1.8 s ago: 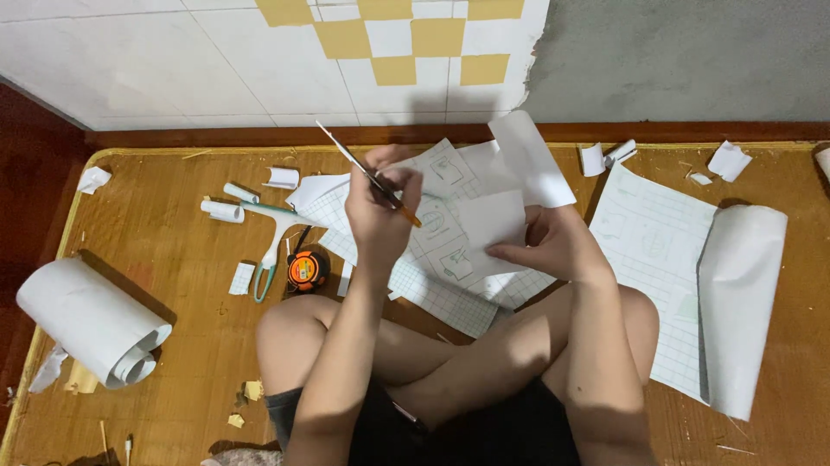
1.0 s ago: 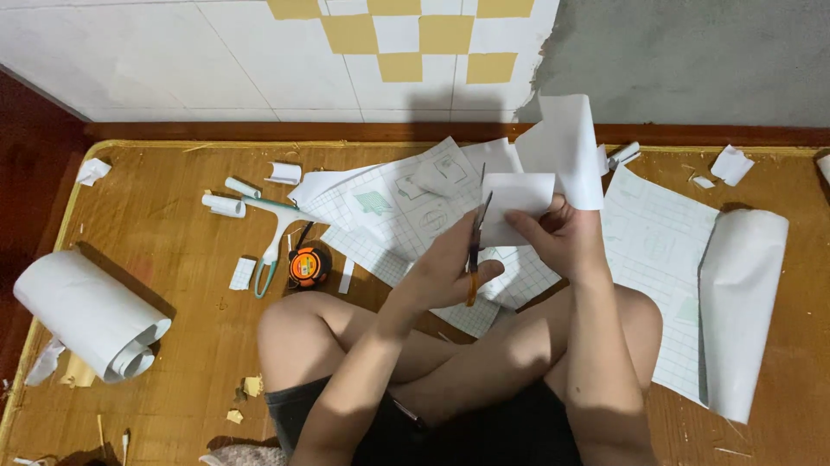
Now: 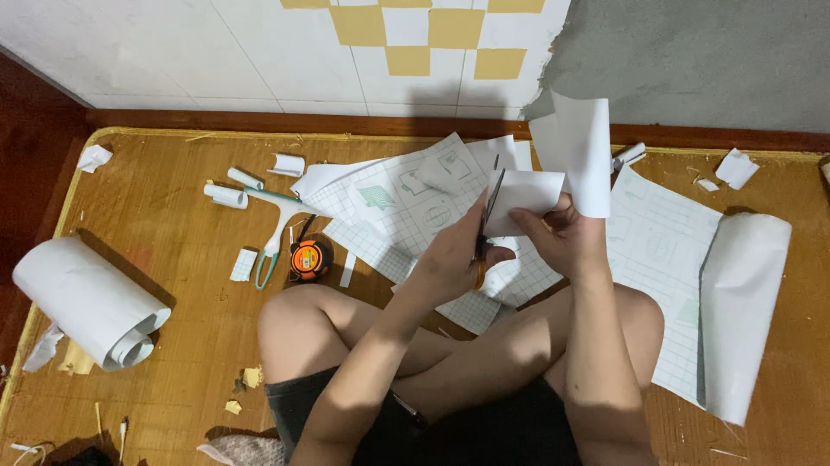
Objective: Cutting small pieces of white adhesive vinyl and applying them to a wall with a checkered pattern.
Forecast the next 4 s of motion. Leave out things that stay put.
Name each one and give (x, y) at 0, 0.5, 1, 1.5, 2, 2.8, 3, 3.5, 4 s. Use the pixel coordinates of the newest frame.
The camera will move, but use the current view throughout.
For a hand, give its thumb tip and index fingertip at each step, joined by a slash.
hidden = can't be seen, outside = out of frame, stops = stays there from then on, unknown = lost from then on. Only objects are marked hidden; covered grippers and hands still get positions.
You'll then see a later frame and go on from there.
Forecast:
orange-handled scissors: (485, 223) (484, 217) (440, 191) (428, 199) (395, 207) (424, 220) (427, 225) (466, 239) (462, 229)
larger white vinyl sheet: (577, 153) (576, 152) (536, 161) (557, 140) (527, 149) (568, 136) (603, 134) (590, 137) (584, 140)
small white vinyl square: (525, 202) (524, 202) (493, 216) (490, 218) (453, 215) (506, 191) (544, 189) (529, 195) (526, 197)
left hand: (509, 255)/(485, 188) (512, 244)/(481, 174) (474, 210)/(464, 169) (468, 202)/(451, 179) (436, 204)/(412, 184) (463, 225)/(439, 196) (461, 228)/(447, 197) (492, 262)/(482, 223) (484, 257)/(476, 209)
right hand: (517, 219)/(521, 203) (517, 221)/(524, 204) (496, 229)/(504, 210) (491, 231)/(512, 161) (497, 237)/(486, 181) (516, 204)/(548, 166) (546, 188)/(585, 156) (532, 198)/(563, 168) (533, 201)/(572, 156)

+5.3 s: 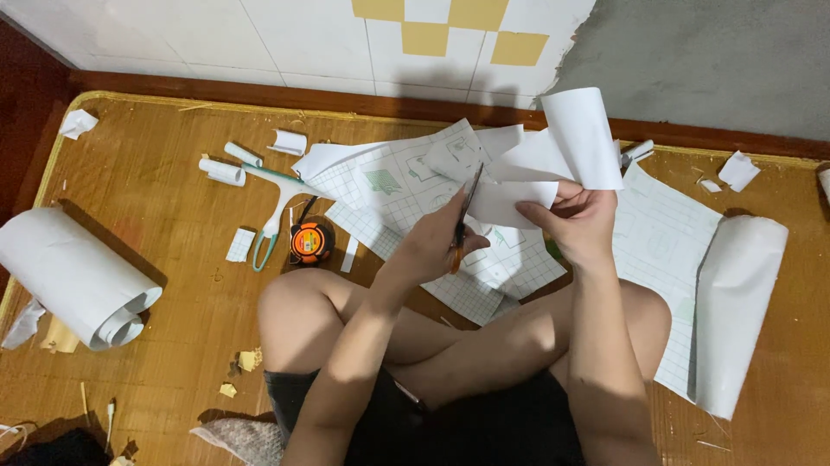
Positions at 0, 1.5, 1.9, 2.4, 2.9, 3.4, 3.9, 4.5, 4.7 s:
orange-handled scissors: (463, 220) (412, 281) stops
larger white vinyl sheet: (575, 140) outside outside outside outside outside outside outside outside
small white vinyl square: (511, 203) outside outside outside outside outside outside outside outside
left hand: (490, 244)/(468, 187) (398, 7)/(376, 14) outside outside outside outside outside outside outside
right hand: (526, 210)/(562, 154) (560, 58)/outside outside outside outside outside outside outside outside

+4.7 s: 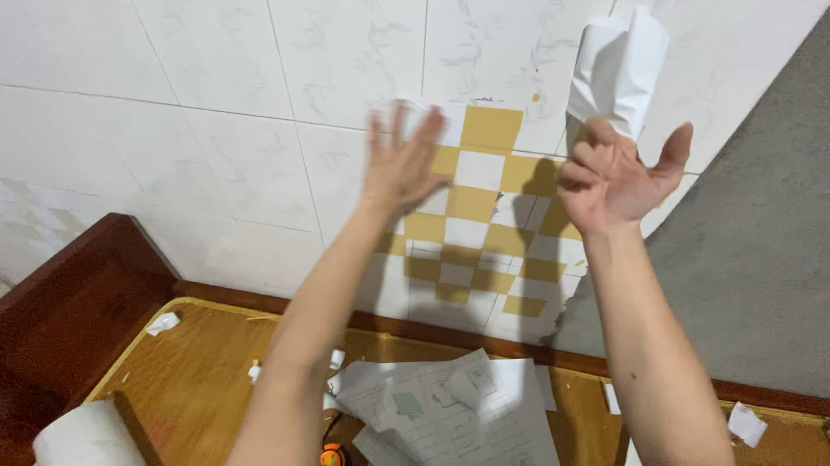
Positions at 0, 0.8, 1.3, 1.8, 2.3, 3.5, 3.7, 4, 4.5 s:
larger white vinyl sheet: (617, 71) (569, 284) (532, 331) outside (551, 452) (577, 461) (554, 437) (531, 437) (527, 439)
left hand: (455, 180)/(441, 117) (561, 306)/(570, 274) (547, 369)/(489, 380) (553, 460)/(500, 430) (505, 457)/(502, 441) (428, 406)/(449, 432) (474, 463)/(488, 411) outside/(505, 418) (475, 429)/(477, 441)
right hand: (684, 130)/(608, 101) (616, 386)/(566, 308) (570, 418)/(586, 456) (623, 428)/(539, 332) (582, 385)/(595, 347) (649, 423)/(688, 353) (602, 418)/(630, 360) (580, 416)/(604, 359) (725, 392)/(686, 375)

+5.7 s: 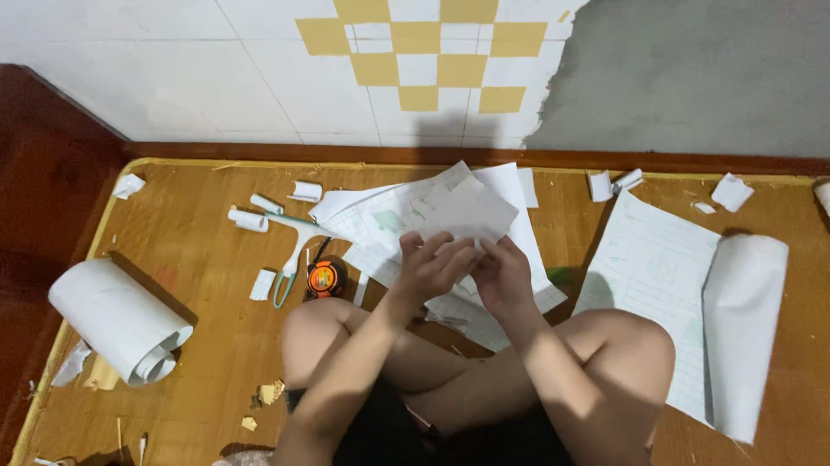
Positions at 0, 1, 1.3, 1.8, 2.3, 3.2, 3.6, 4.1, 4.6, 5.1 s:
orange-handled scissors: (436, 318) (436, 318) (436, 318) (429, 310) (431, 301) (432, 267) (432, 270) (429, 269) (421, 274) (423, 277)
larger white vinyl sheet: (467, 217) (464, 228) (486, 244) (501, 240) (511, 245) (501, 252) (492, 258) (490, 256) (489, 256) (519, 215)
left hand: (476, 250)/(474, 249) (454, 237)/(439, 236) (463, 267)/(450, 260) (421, 308)/(414, 309) (414, 312)/(416, 292) (423, 295)/(435, 264) (424, 294)/(439, 265) (417, 298)/(434, 269) (410, 299)/(427, 267) (408, 304)/(447, 288)
right hand: (485, 244)/(484, 229) (509, 239)/(523, 197) (479, 247)/(497, 243) (495, 264)/(512, 216) (510, 264)/(518, 198) (510, 266)/(509, 181) (497, 274)/(496, 194) (494, 275)/(495, 194) (500, 269)/(495, 195) (518, 220)/(541, 185)

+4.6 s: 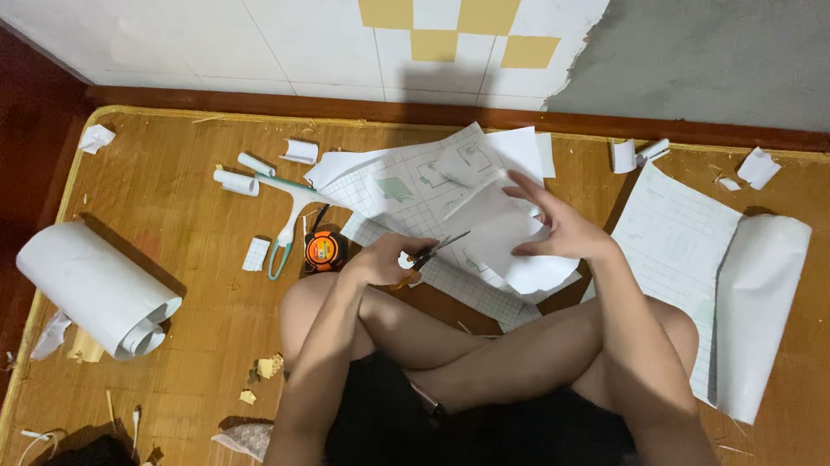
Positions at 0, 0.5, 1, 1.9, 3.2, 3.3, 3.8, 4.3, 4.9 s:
orange-handled scissors: (431, 252) (438, 262) (436, 255) (457, 284) (518, 221) (518, 226) (515, 248) (518, 276) (495, 253)
larger white vinyl sheet: (506, 236) (543, 192) (520, 202) (461, 223) (508, 179) (515, 181) (505, 260) (513, 231) (514, 236)
left hand: (417, 279)/(435, 243) (421, 291)/(462, 272) (430, 282)/(454, 254) (448, 310)/(478, 266) (480, 218)/(505, 187) (480, 215)/(512, 192) (479, 232)/(519, 230) (495, 243)/(530, 265) (498, 241)/(523, 252)
right hand: (517, 250)/(517, 168) (541, 197)/(572, 160) (520, 217)/(546, 168) (501, 244)/(499, 241) (534, 227)/(593, 145) (532, 235)/(583, 146) (531, 254)/(524, 192) (534, 270)/(544, 179) (529, 277)/(537, 197)

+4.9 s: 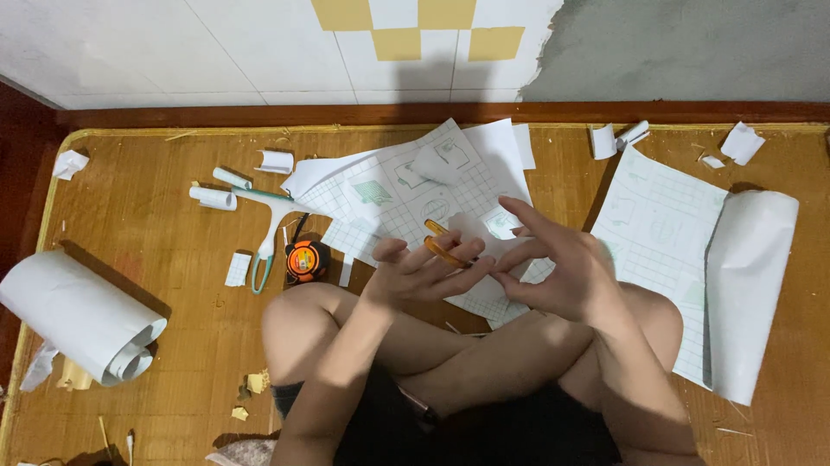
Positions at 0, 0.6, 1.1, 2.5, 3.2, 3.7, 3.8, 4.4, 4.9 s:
orange-handled scissors: (464, 259) (474, 267) (456, 248) (453, 251) (455, 253) (369, 213) (371, 212) (401, 239) (416, 231)
larger white vinyl sheet: (486, 239) (493, 262) (486, 254) (495, 246) (491, 209) (457, 248) (455, 255) (465, 237) (464, 207)
left hand: (470, 246)/(495, 255) (452, 233)/(484, 252) (459, 242)/(484, 243) (429, 228)/(460, 243) (485, 251)/(463, 231) (430, 204)/(394, 209) (435, 207)/(398, 212) (464, 233)/(420, 229) (474, 239)/(439, 233)
right hand: (505, 279)/(504, 199) (511, 271)/(518, 185) (504, 280)/(498, 201) (524, 240)/(541, 160) (515, 236)/(560, 145) (485, 265)/(480, 226) (479, 270)/(471, 235) (468, 255)/(463, 231) (474, 244)/(488, 221)

